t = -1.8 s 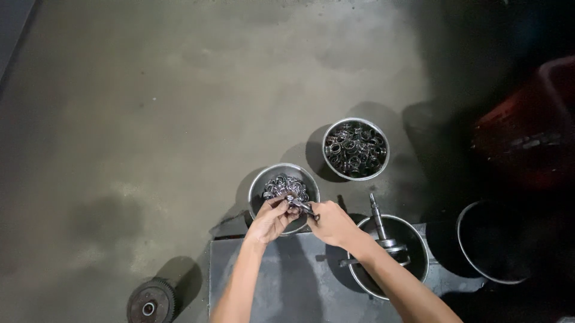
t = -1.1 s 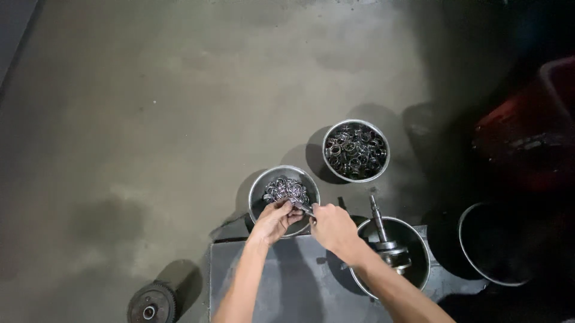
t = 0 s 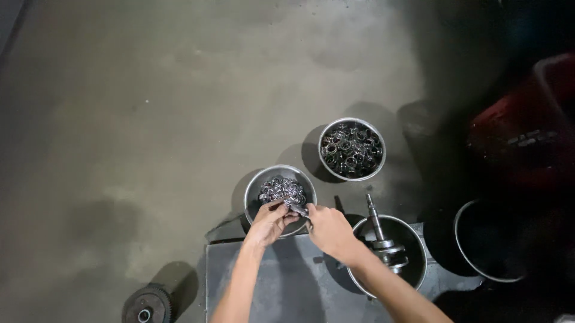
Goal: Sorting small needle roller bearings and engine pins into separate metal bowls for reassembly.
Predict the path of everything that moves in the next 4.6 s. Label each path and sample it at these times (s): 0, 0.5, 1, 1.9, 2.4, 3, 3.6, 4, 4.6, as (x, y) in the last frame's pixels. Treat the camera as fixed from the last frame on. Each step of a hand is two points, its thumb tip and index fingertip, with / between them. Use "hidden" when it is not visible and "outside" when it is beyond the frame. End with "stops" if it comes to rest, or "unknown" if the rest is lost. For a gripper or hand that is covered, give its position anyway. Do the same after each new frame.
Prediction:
right hand: (310, 220)/(311, 212) (310, 220)/(314, 222) (309, 221)/(315, 224) (311, 222)/(311, 217) (312, 219)/(312, 216) (316, 217)/(315, 214) (312, 221)/(314, 219) stops

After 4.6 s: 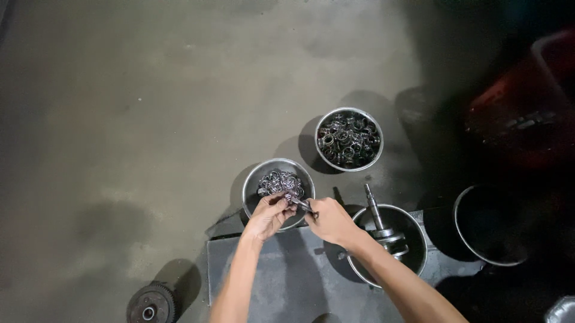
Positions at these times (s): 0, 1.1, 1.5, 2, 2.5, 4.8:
metal pliers with dark handles: (305, 205) (304, 207) (304, 208) (316, 186) (334, 131) hidden
left hand: (287, 200)/(290, 194) (285, 201)/(289, 197) (287, 201)/(290, 199) (280, 192)/(284, 190) (258, 198)/(260, 196) unknown
right hand: (309, 213)/(310, 213) (312, 215)/(314, 213) (310, 215)/(310, 210) (325, 198)/(328, 188) (338, 145)/(347, 148) unknown

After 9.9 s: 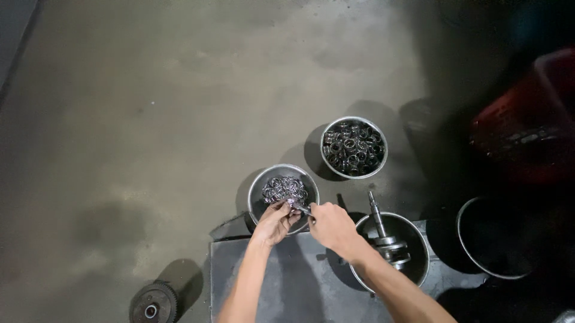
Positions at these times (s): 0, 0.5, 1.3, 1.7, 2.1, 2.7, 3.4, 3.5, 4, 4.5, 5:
right hand: (316, 218)/(319, 220) (316, 218)/(316, 208) (312, 220)/(312, 214) (313, 221)/(312, 216) (310, 220)/(314, 222) (316, 219)/(314, 215) (313, 219)/(317, 222) (315, 218)/(317, 219) (313, 218)/(312, 211) (309, 221)/(313, 219) (311, 218)/(319, 220)

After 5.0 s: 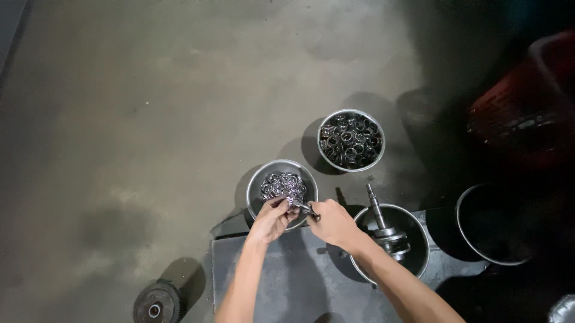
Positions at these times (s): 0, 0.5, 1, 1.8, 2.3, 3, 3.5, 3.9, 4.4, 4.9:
metal pliers with dark handles: (306, 209) (305, 208) (305, 208) (305, 212) (308, 211) (308, 212) (362, 157) (406, 135) (411, 151) (387, 152)
small needle roller bearing: (290, 200) (291, 200) (291, 200) (292, 204) (295, 204) (296, 205) (280, 205) (291, 204) (318, 154) hidden
left hand: (289, 202)/(291, 199) (290, 201)/(291, 199) (291, 202)/(291, 200) (291, 205)/(293, 203) (293, 205)/(294, 203) (295, 205)/(295, 206) (282, 207)/(281, 203) (297, 208)/(289, 209) (325, 158)/(320, 154) (252, 194)/(250, 189)
right hand: (311, 217)/(318, 219) (316, 215)/(318, 216) (315, 215)/(316, 213) (317, 219)/(316, 216) (314, 221)/(315, 218) (321, 218)/(319, 214) (367, 169)/(373, 163) (404, 156)/(406, 165) (407, 166)/(404, 174) (385, 169)/(387, 179)

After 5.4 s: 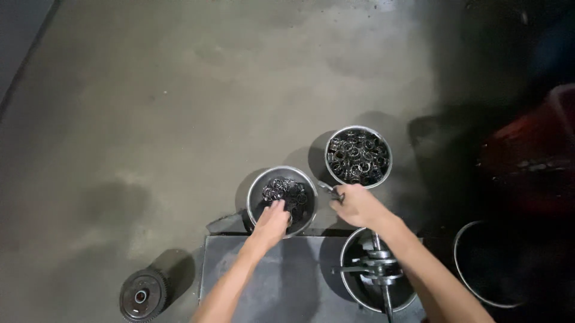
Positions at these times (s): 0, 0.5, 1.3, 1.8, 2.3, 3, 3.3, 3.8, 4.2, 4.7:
metal pliers with dark handles: (333, 192) (310, 209) (308, 210) stops
left hand: (286, 223)/(284, 223) (296, 208)/(290, 193) (288, 204)/(293, 198) (287, 206)/(291, 200) (290, 204)/(292, 204) (289, 203)/(291, 203) (293, 206)/(294, 202) stops
right hand: (334, 207)/(340, 207) (313, 218)/(318, 218) (310, 218)/(316, 224) (311, 220)/(318, 226) (312, 223)/(311, 217) (312, 220)/(312, 214) (318, 222)/(322, 221) (318, 224)/(320, 221) (320, 224)/(319, 216) (319, 225)/(319, 221)

